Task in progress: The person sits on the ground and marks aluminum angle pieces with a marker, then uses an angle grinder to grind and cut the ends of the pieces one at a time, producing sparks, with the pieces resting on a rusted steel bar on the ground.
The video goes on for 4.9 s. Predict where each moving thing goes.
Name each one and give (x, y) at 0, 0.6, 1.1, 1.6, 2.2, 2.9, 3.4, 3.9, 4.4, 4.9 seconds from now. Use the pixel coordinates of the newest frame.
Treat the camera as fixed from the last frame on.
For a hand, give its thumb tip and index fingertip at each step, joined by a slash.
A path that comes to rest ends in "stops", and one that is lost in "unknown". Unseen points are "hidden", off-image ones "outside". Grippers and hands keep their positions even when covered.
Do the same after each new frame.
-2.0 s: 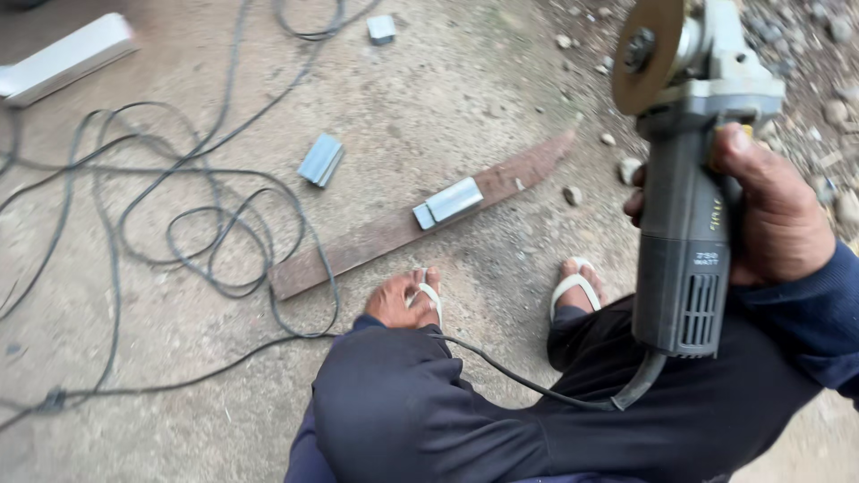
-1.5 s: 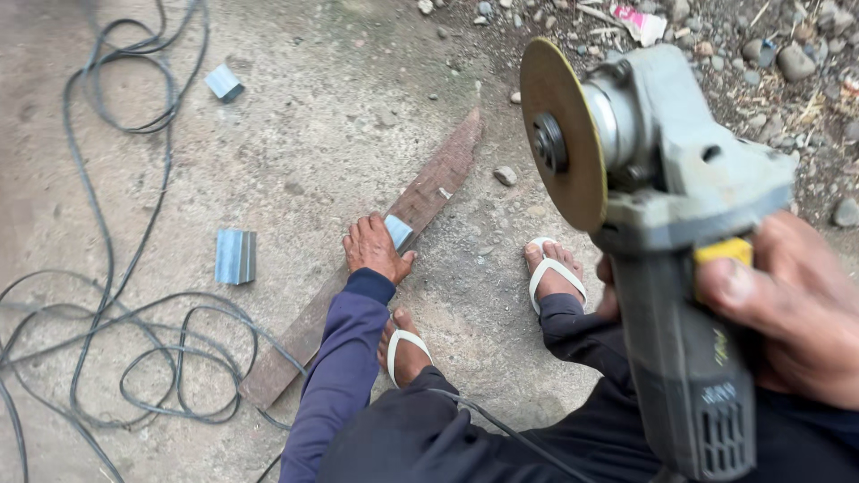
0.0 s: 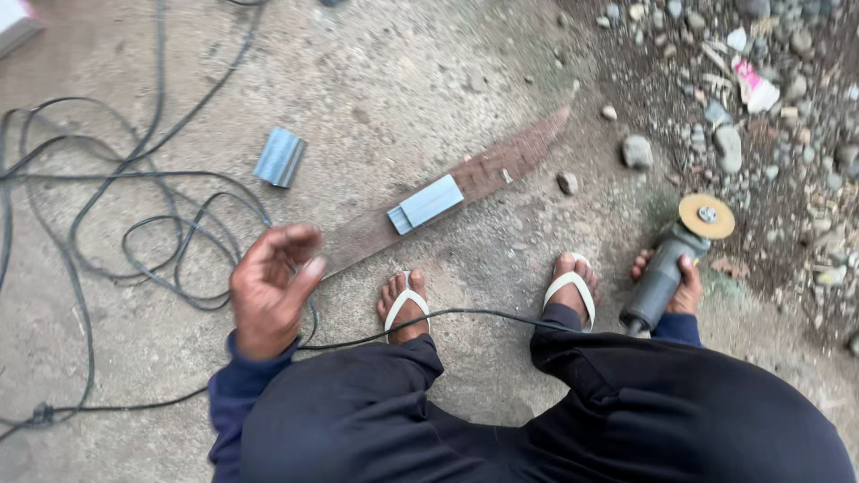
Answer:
white marker with red end: hidden hidden hidden hidden outside outside (558, 329) (481, 220) (448, 230) (453, 229)
translucent pink marker cap: hidden hidden hidden hidden outside outside (307, 454) hidden hidden hidden
left hand: (319, 271)/(310, 241) outside outside outside outside outside outside/(297, 460) (498, 279)/(495, 223) (516, 257)/(527, 260) (500, 254)/(506, 255)
right hand: (693, 236)/(649, 229) (721, 248)/(689, 249) outside outside outside outside outside/(593, 458) (490, 230)/(474, 210) (455, 239)/(430, 215) (463, 237)/(451, 224)

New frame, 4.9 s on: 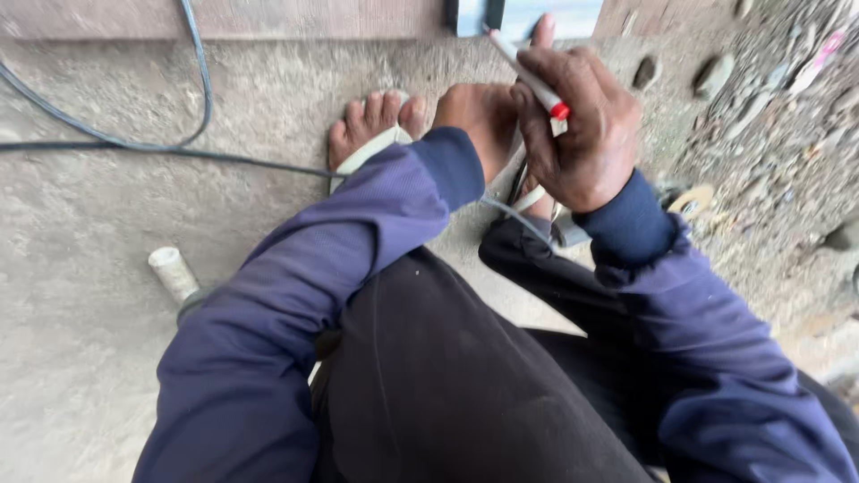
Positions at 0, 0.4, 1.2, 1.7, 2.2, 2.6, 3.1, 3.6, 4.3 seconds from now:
white marker with red end: (526, 74) (522, 51) (523, 75) (531, 56) (535, 40) (540, 13) outside outside (539, 19)
left hand: (508, 117)/(510, 119) (505, 101)/(495, 116) (505, 114)/(497, 125) (509, 119)/(501, 129) (507, 119)/(509, 97) (508, 116)/(529, 49) (508, 115)/(537, 33) (506, 115)/(540, 29) (510, 115)/(524, 57)
right hand: (531, 95)/(534, 65) (520, 75)/(526, 33) (517, 99)/(524, 49) (522, 81)/(531, 35) (528, 61)/(527, 25) (533, 30)/outside (542, 15)/outside outside (532, 45)/outside

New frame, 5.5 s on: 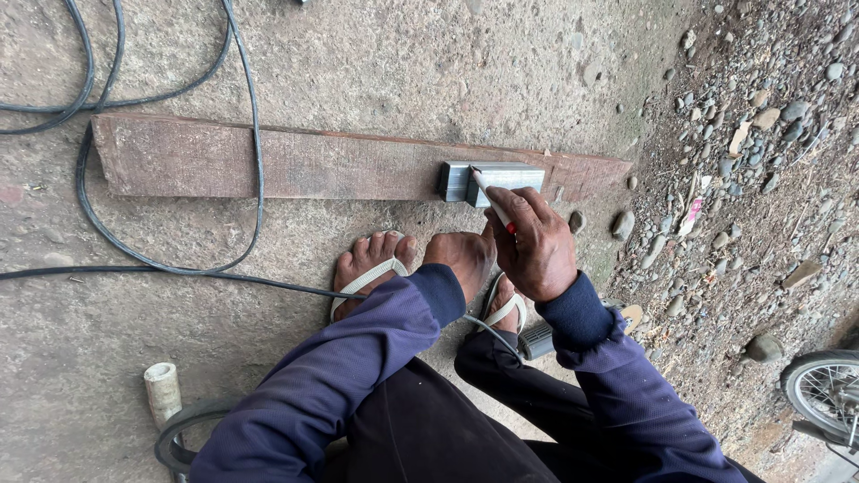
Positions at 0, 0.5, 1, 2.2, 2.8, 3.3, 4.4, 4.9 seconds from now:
white marker with red end: (494, 201) (491, 210) (489, 226) (495, 203) (493, 202) (493, 205) (495, 222) (490, 237)
left hand: (473, 256)/(481, 216) (472, 260)/(469, 249) (475, 260)/(467, 263) (473, 256)/(475, 230) (468, 261)/(469, 239) (469, 262)/(469, 243) (475, 258)/(467, 263) (485, 248)/(497, 193)
right hand: (491, 217)/(493, 189) (489, 226)/(492, 195) (488, 246)/(487, 213) (489, 215)/(494, 189) (487, 217)/(493, 191) (486, 221)/(494, 195) (488, 235)/(494, 205) (487, 250)/(490, 225)

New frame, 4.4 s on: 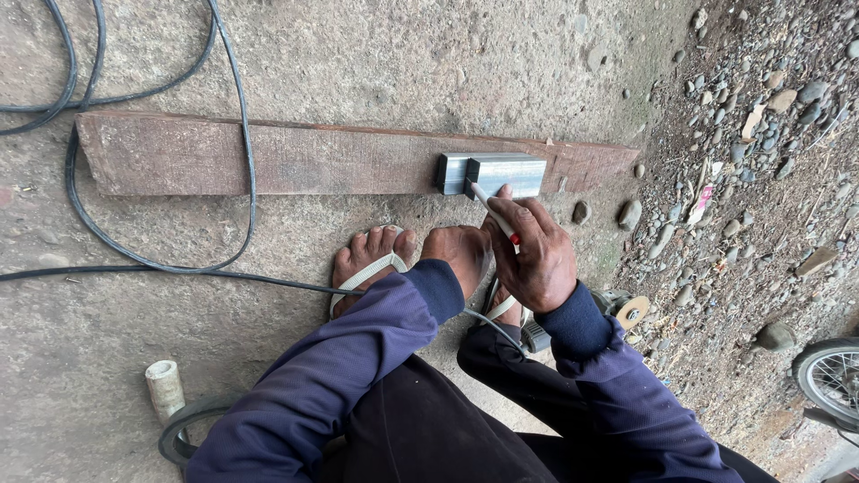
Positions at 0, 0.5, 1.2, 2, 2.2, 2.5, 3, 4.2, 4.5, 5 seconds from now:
white marker with red end: (495, 215) (490, 230) outside outside outside outside outside (532, 440) (672, 396) (527, 68)
translucent pink marker cap: hidden hidden (498, 360) outside outside outside outside (512, 416) (617, 378) hidden
left hand: (477, 250)/(469, 255) (487, 240)/(499, 184) (522, 395)/(511, 350) outside outside outside outside/(854, 470) (586, 438)/(616, 369) (611, 399)/(602, 378) (345, 122)/(340, 129)
right hand: (489, 228)/(495, 198) (488, 244)/(491, 218) outside outside outside outside outside (485, 336)/(483, 330) (631, 360)/(619, 344) (530, 66)/(520, 43)

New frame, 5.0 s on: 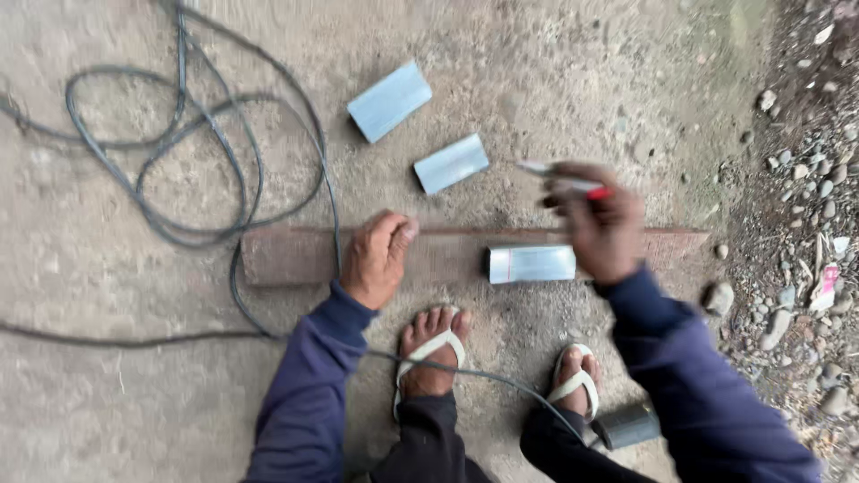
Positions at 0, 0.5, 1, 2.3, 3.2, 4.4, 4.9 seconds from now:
white marker with red end: (564, 181) (511, 170) (499, 174) outside outside outside outside
translucent pink marker cap: hidden hidden hidden (501, 420) hidden outside outside
left hand: (418, 225)/(416, 229) (452, 214)/(441, 212) (452, 215)/(441, 214) (512, 436)/(504, 399) outside outside outside
right hand: (566, 180)/(556, 163) (503, 170)/(503, 152) (490, 170)/(488, 153) outside outside outside outside

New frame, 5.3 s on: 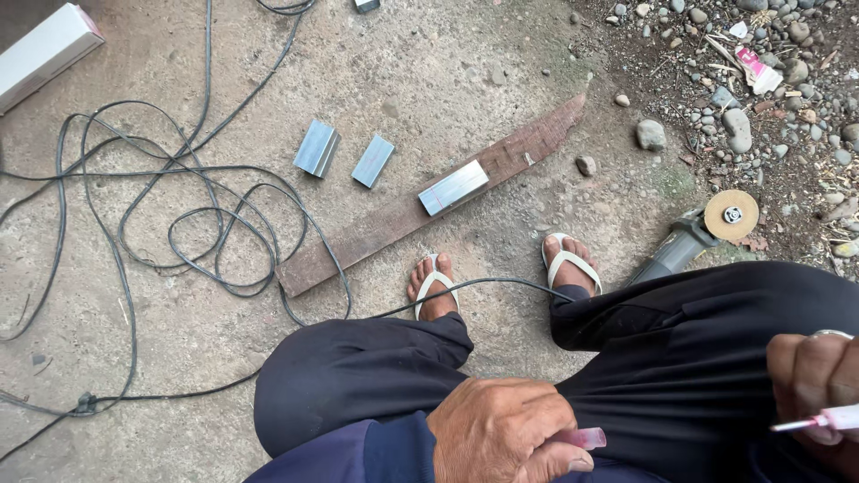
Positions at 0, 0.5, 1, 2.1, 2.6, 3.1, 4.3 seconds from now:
white marker with red end: (829, 420) outside (727, 344) (547, 329) (744, 296) hidden (694, 260)
translucent pink marker cap: (580, 439) outside (551, 349) (524, 323) hidden hidden hidden
silver metal channel piece: (452, 188) (452, 188) (452, 188) (452, 188) (452, 188) (452, 188) (471, 206)
left hand: (591, 467)/(551, 441) outside (535, 354)/(545, 317) (495, 335)/(501, 325) (405, 185)/(392, 162) (400, 187)/(365, 161) (460, 232)/(443, 207)
right hand: (853, 400)/(856, 413) outside (654, 352)/(660, 344) (580, 360)/(575, 327) (692, 310)/(701, 308) (785, 383)/(800, 395) (665, 269)/(666, 272)

